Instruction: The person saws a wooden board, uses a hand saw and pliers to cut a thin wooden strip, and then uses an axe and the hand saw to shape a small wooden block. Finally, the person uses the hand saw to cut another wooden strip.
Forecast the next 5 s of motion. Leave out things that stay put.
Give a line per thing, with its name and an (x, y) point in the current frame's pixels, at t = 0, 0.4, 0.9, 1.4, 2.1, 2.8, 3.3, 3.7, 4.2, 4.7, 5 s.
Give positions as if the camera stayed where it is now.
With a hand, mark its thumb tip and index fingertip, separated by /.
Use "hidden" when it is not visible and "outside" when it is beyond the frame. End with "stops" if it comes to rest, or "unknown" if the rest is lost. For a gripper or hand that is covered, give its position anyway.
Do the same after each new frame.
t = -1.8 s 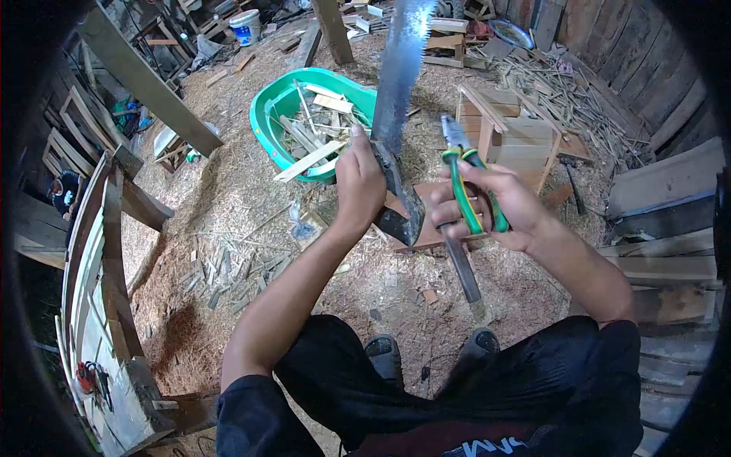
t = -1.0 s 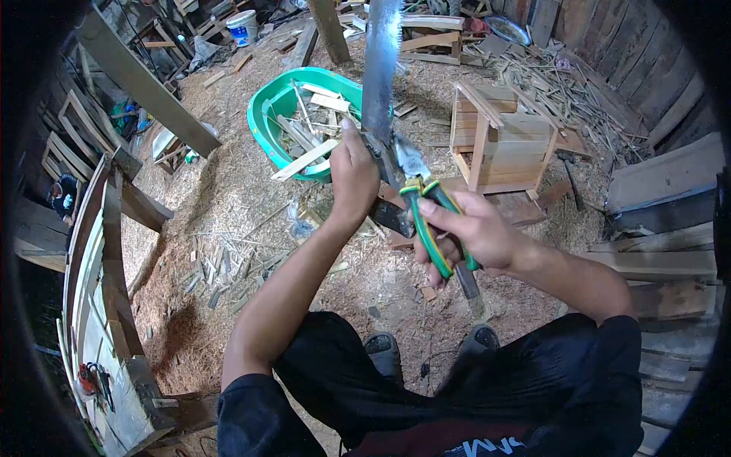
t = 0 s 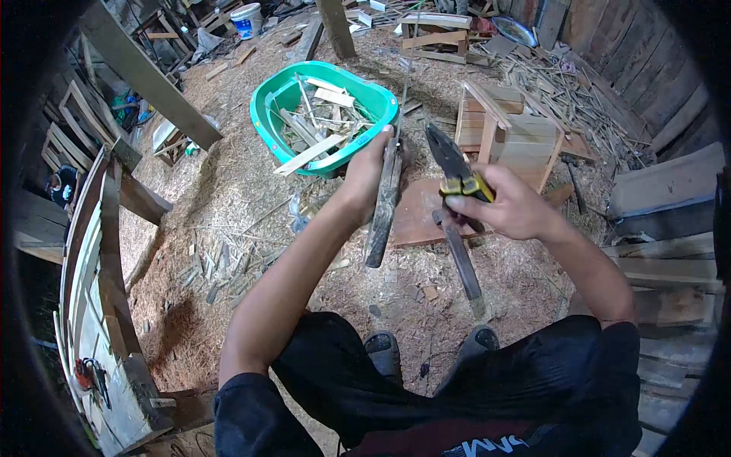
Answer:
hand saw with black handle: (399, 128) (395, 121) (401, 124) (395, 120) (402, 123) (403, 122) (410, 125) (409, 126) (413, 138) (384, 115) (399, 115)
green and yellow pliers: (459, 181) (452, 204) (455, 208) (455, 202) (458, 199) (456, 204) (457, 208) (453, 206) (412, 293) (458, 182) (461, 168)
left hand: (386, 126)/(404, 157) (375, 119)/(395, 146) (378, 117)/(398, 151) (370, 113)/(389, 152) (381, 114)/(394, 151) (368, 116)/(373, 156) (374, 120)/(379, 159) (374, 122)/(377, 162) (391, 156)/(387, 159) (369, 117)/(390, 143) (387, 127)/(398, 163)
right hand: (449, 198)/(447, 197) (456, 218)/(438, 228) (462, 223)/(433, 223) (454, 214)/(437, 219) (458, 212)/(455, 224) (448, 221)/(452, 225) (449, 225)/(457, 223) (451, 223)/(460, 206) (427, 313)/(425, 295) (446, 199)/(448, 185) (445, 186)/(450, 186)

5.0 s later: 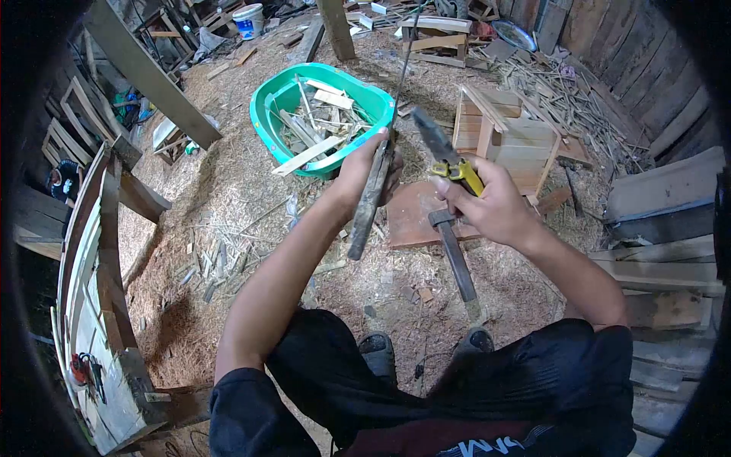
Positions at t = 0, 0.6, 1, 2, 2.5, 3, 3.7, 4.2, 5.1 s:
hand saw with black handle: (394, 117) (429, 134) (414, 124) (427, 127) (440, 134) (392, 122) (386, 117) stops
green and yellow pliers: (455, 169) (446, 177) (475, 130) (493, 118) (503, 119) (442, 172) (439, 200) stops
left hand: (382, 128)/(393, 164) (410, 144)/(421, 167) (378, 126)/(381, 158) (389, 121)/(381, 157) (414, 155)/(407, 178) (375, 133)/(388, 161) (354, 119)/(380, 153) (351, 119)/(362, 157) (350, 117)/(363, 151)
right hand: (438, 186)/(443, 187) (426, 191)/(422, 175) (444, 140)/(448, 144) (463, 113)/(468, 117) (475, 112)/(478, 118) (432, 179)/(431, 191) (442, 199)/(421, 223) (444, 187)/(431, 218) (432, 196)/(431, 225)

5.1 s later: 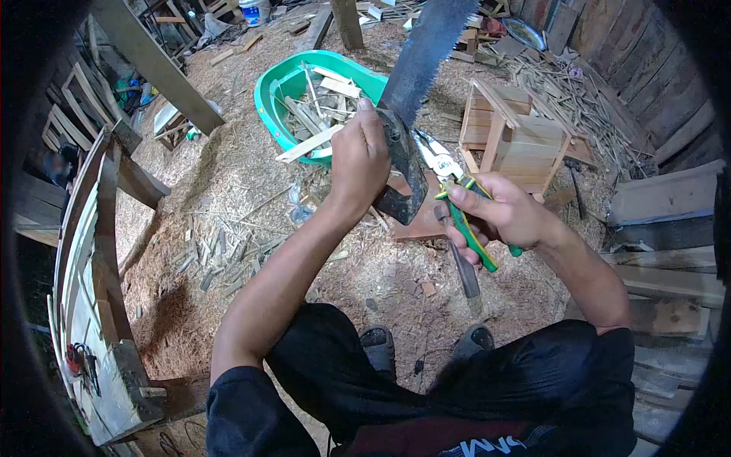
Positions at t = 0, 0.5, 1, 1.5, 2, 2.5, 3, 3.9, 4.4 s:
hand saw with black handle: (402, 101) (403, 102) (401, 103) (406, 107) (412, 110) (418, 109) (439, 113) (444, 139) (394, 122)
green and yellow pliers: (459, 190) (459, 191) (457, 192) (458, 196) (453, 200) (449, 200) (456, 202) (458, 219) (453, 199)
left hand: (368, 102)/(378, 138) (372, 103)/(383, 144) (370, 107)/(384, 147) (374, 109)/(384, 148) (378, 111)/(386, 149) (382, 110)/(383, 143) (399, 117)/(386, 133) (404, 137)/(389, 149) (371, 118)/(384, 150)
right hand: (453, 188)/(448, 219) (451, 193)/(450, 222) (450, 193)/(450, 220) (448, 202)/(453, 221) (441, 207)/(447, 228) (438, 205)/(444, 228) (444, 206)/(452, 233) (446, 226)/(452, 242) (440, 209)/(443, 212)

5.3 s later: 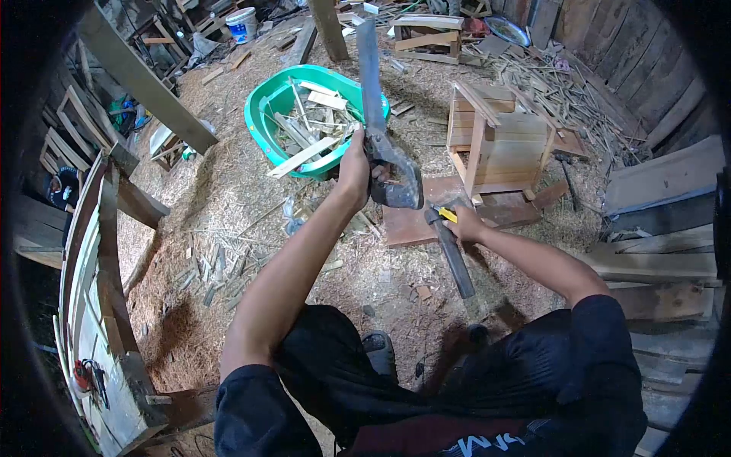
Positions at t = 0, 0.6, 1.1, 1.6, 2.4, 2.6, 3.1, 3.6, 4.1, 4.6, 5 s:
hand saw with black handle: (375, 120) (343, 68) hidden hidden hidden hidden (59, 264) (67, 282) (68, 282) (69, 283) (63, 282)
green and yellow pliers: (447, 214) (453, 162) hidden hidden hidden hidden hidden hidden hidden hidden hidden
thin wooden strip: hidden hidden (108, 320) (108, 320) (108, 320) (108, 320) (102, 308) (120, 308) stops
left hand: (359, 127)/(383, 143) (340, 58)/(352, 66) unknown
right hand: (444, 224)/(449, 213) (408, 106)/(416, 120) unknown

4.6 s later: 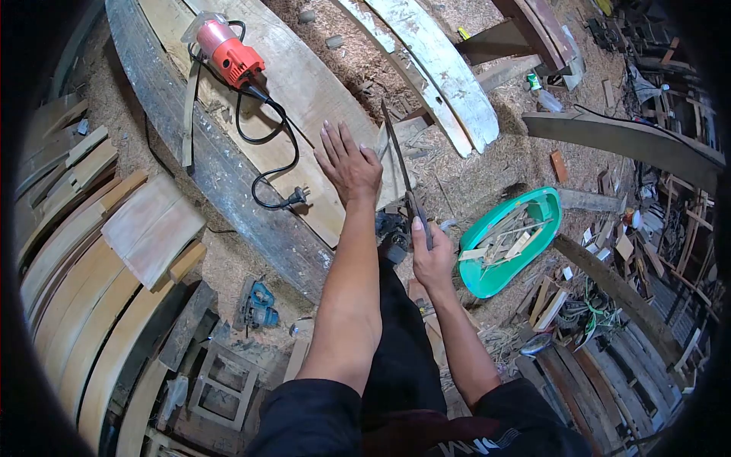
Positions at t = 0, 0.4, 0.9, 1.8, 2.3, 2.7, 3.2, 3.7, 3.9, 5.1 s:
hand saw with black handle: (407, 183) (408, 179) (405, 172) (406, 164) (407, 170) (409, 181) (411, 171) (399, 149) (408, 170) (398, 147)
right hand: (414, 223)/(416, 240) (417, 213)/(420, 230) (414, 202)/(415, 218) (416, 196)/(416, 211) (415, 206)/(416, 219) (419, 216)/(418, 231) (421, 206)/(420, 220) (411, 181)/(412, 197) (419, 209)/(419, 223) (410, 179)/(410, 192)

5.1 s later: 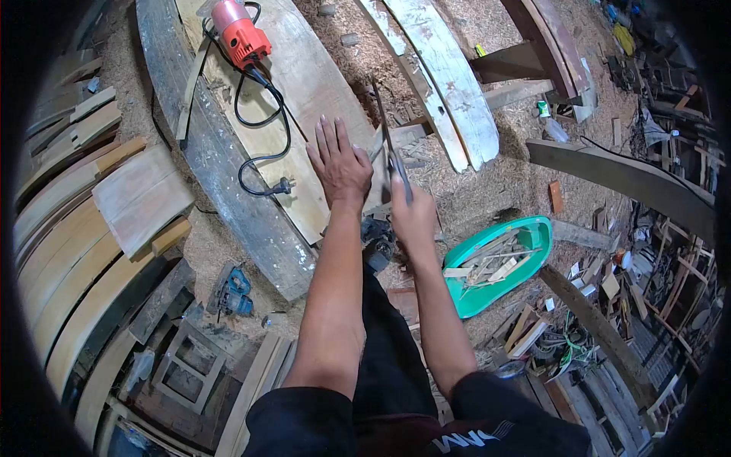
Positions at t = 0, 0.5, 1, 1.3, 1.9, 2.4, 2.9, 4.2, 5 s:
hand saw with black handle: (391, 151) (397, 193) (400, 191) (401, 200) (389, 150) (400, 158) (374, 146) (378, 142) (378, 137)
thin wooden strip: (375, 146) (375, 147) (375, 147) (375, 147) (376, 150) (379, 161) (322, 212) (365, 156) (367, 146)
right hand: (397, 185)/(396, 199) (401, 227)/(400, 240) (404, 229)/(402, 241) (405, 245)/(400, 260) (398, 184)/(397, 198) (403, 194)/(399, 209) (378, 173)/(380, 187) (382, 176)/(382, 192) (374, 167)/(382, 184)

